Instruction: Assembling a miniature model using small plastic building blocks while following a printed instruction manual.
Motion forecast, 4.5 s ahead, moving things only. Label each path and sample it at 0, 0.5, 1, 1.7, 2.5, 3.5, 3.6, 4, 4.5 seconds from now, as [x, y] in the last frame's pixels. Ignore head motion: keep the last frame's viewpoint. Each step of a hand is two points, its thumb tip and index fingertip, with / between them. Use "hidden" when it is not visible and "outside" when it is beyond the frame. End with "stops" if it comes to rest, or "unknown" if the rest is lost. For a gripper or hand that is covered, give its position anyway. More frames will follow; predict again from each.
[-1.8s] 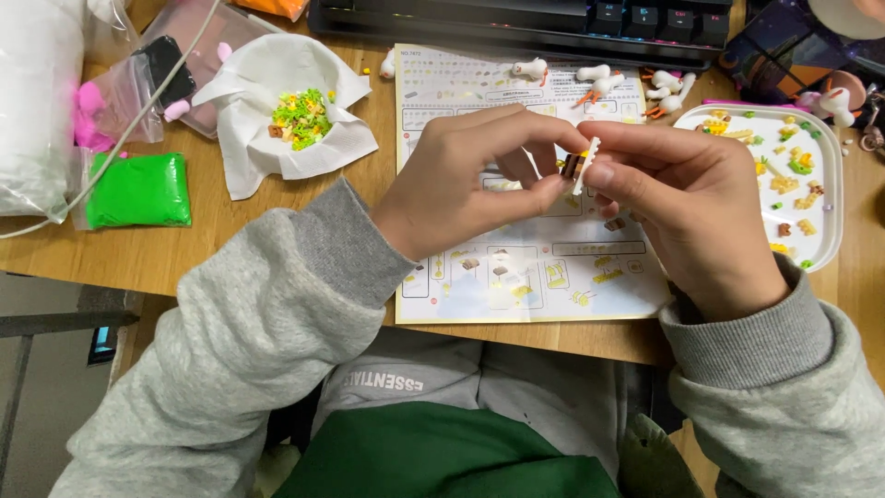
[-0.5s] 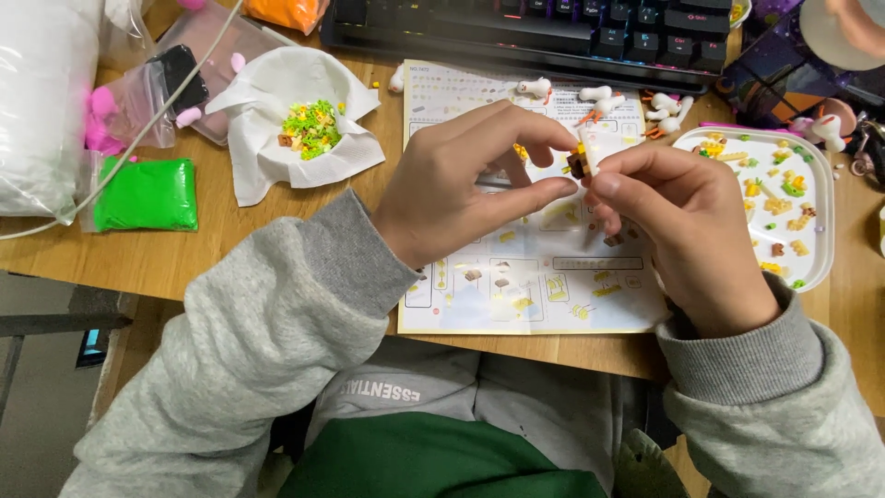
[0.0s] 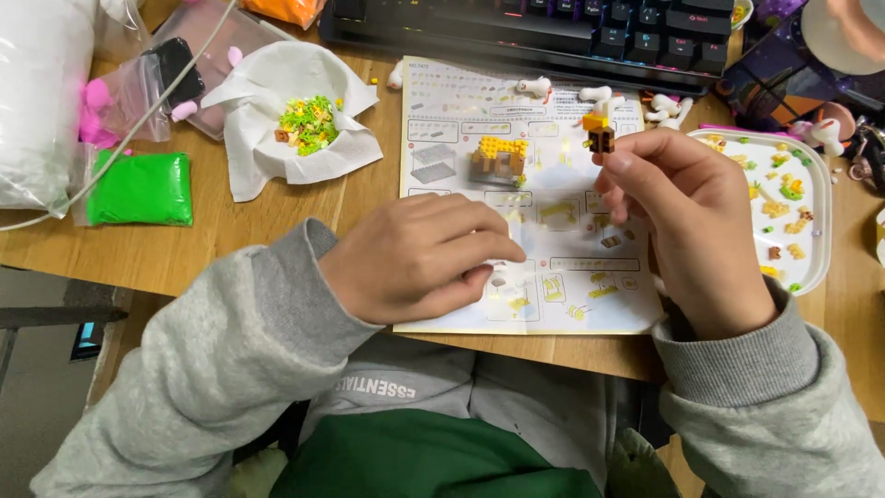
brown and yellow block subassembly: [600, 136] [601, 137] [583, 146] [563, 156] [534, 164] [495, 150] [496, 154] [491, 164] [492, 170]
long thin white block plate: [607, 116] [606, 119] [586, 127] [572, 148] [538, 156] [495, 142] [495, 146] [494, 156] [498, 163]
left hand: [489, 259]/[515, 254] [455, 318]/[452, 286] [426, 321]/[405, 250] [423, 327]/[412, 249] [438, 335]/[411, 252] [444, 218]/[434, 156] [461, 203]/[460, 122] [469, 183]/[482, 121] [472, 185]/[480, 138]
right hand: [608, 155]/[605, 166] [613, 154]/[609, 162] [600, 161]/[594, 167] [581, 169]/[582, 174] [563, 165]/[563, 169] [521, 140]/[523, 143] [522, 147]/[527, 150] [515, 163]/[518, 159] [522, 165]/[522, 160]

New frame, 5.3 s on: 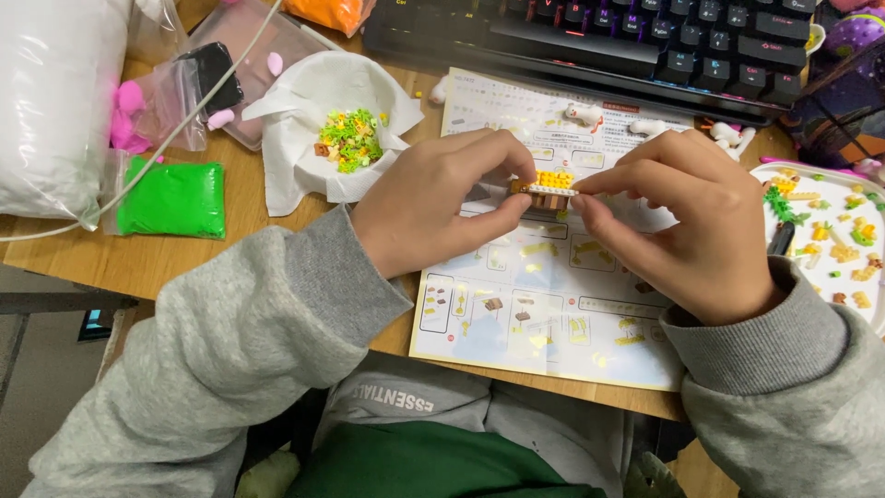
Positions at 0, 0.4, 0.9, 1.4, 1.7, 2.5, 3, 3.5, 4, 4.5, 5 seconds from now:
left hand: [525, 195]/[525, 182] [525, 200]/[525, 176] [524, 202]/[527, 178] [524, 201]/[530, 176] [522, 199]/[539, 183] [543, 183]/[541, 186] [544, 182]/[537, 186] [547, 179]/[540, 182] [547, 199]/[540, 167] [540, 187]/[535, 183] [539, 186]/[534, 182]
right hand: [580, 196]/[582, 189] [575, 191]/[575, 191] [577, 188]/[579, 186] [578, 190]/[576, 192] [573, 191]/[577, 188] [577, 177]/[580, 177] [588, 175]/[581, 174] [576, 187]/[580, 185] [575, 189]/[582, 185] [574, 186]/[580, 187] [581, 189]/[582, 182]

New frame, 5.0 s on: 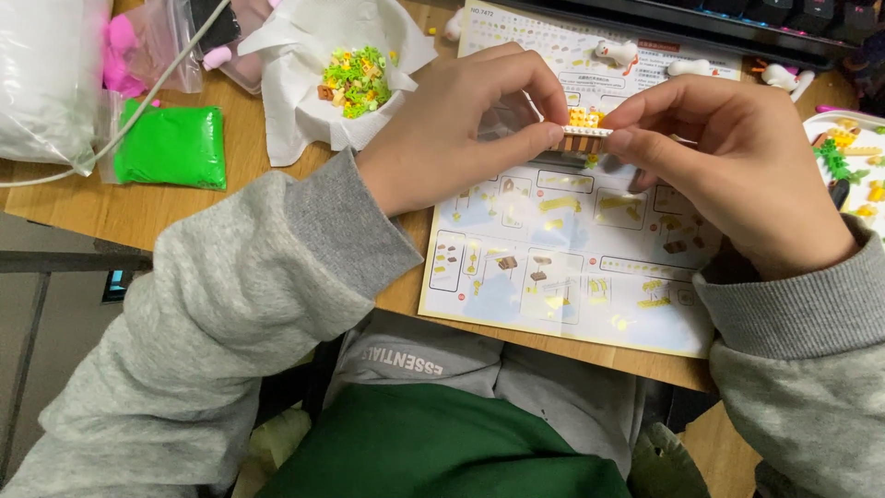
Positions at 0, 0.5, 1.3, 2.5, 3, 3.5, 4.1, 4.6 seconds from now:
brown and yellow block subassembly: [584, 140] [582, 140] [579, 122] [576, 130] [572, 137] [572, 132] [581, 131] [594, 121]
long thin white block plate: [586, 131] [586, 130] [589, 113] [582, 121] [582, 128] [583, 122] [587, 122] [597, 112]
left hand: [561, 130]/[555, 126] [559, 130]/[556, 127] [554, 139]/[554, 99] [551, 139]/[562, 109] [559, 141]/[559, 113] [555, 140]/[561, 110] [539, 139]/[558, 108] [569, 128]/[578, 82]
right hand: [607, 137]/[608, 130] [607, 134]/[611, 134] [619, 117]/[611, 129] [608, 125]/[619, 117] [601, 134]/[613, 126] [604, 124]/[616, 119] [609, 121]/[618, 110] [628, 119]/[635, 105]

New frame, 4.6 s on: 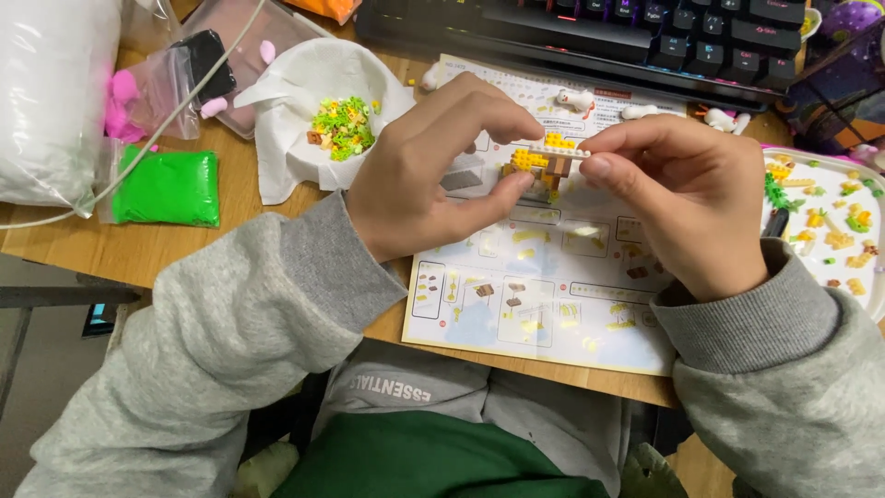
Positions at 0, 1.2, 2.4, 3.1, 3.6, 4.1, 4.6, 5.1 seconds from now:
brown and yellow block subassembly: [553, 163] [565, 166] [561, 191] [571, 198] [568, 187] [565, 186] [563, 182] [569, 193]
long thin white block plate: [559, 154] [552, 166] [545, 190] [542, 201] [541, 191] [538, 193] [537, 186] [547, 201]
left hand: [530, 171]/[534, 134] [541, 174]/[545, 170] [542, 191]/[550, 184] [543, 201]/[550, 194] [540, 194]/[552, 189] [539, 194]/[547, 188] [540, 188]/[541, 186] [546, 196]/[555, 200]
right hand: [585, 160]/[591, 148] [557, 174]/[573, 156] [550, 190]/[573, 174] [553, 201]/[584, 184] [548, 199]/[580, 174] [549, 195]/[577, 174] [552, 186]/[572, 169] [545, 193]/[567, 171]

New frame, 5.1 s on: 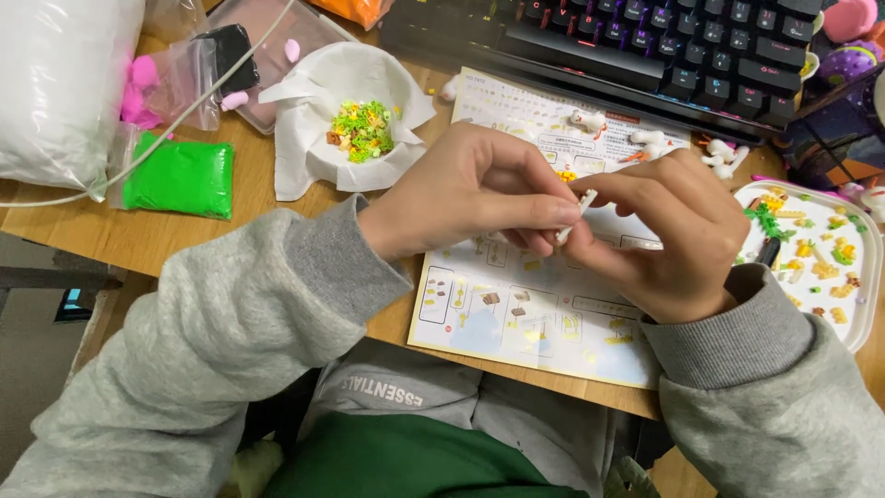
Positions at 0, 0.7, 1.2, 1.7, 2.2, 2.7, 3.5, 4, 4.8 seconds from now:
brown and yellow block subassembly: [588, 210] [601, 177] [623, 172] [625, 158] [607, 169] [604, 167] [611, 164] [612, 159] [632, 148]
long thin white block plate: [577, 217] [545, 185] [502, 267] [511, 265] [511, 265] [511, 265] hidden hidden hidden
small yellow block plate: hidden [525, 222] [525, 222] [525, 222] [531, 236] [587, 191] [607, 173] [603, 166] [615, 146]
left hand: [573, 212]/[577, 216] [552, 172]/[552, 167] [493, 256]/[489, 261] [486, 188]/[489, 221] [526, 220]/[508, 222] [587, 188]/[579, 186] [609, 168]/[597, 177] [617, 163]/[593, 172] [609, 169]/[626, 149]
right hand: [564, 208]/[586, 189] [595, 188]/[612, 168] [615, 180]/[637, 159] [640, 171]/[620, 151] [622, 185]/[611, 164] [606, 189]/[606, 152] [605, 188]/[610, 159] [605, 182]/[621, 164] [621, 159]/[631, 142]

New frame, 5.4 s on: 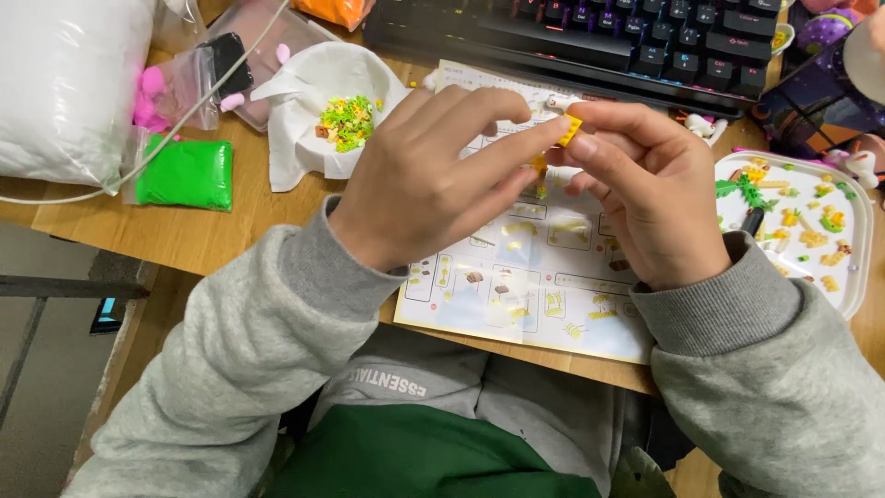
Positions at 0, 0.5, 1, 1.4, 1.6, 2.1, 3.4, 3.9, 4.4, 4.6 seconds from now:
long thin white block plate: hidden [480, 241] [542, 139] [576, 116] [578, 113] [567, 107] [563, 123] stops
left hand: [531, 148]/[562, 121] [480, 245]/[471, 228] [534, 147]/[531, 138] [570, 133]/[582, 103] [569, 129]/[580, 106] [562, 131]/[570, 100] [558, 131]/[565, 120] [553, 134]/[562, 123] [554, 141]/[558, 134] [554, 143]/[560, 135]
right hand: [575, 144]/[571, 113] [575, 146]/[574, 113] [573, 153]/[580, 119] [582, 143]/[592, 114] [582, 141]/[592, 116] [585, 135]/[583, 101] [579, 148]/[582, 117] stops

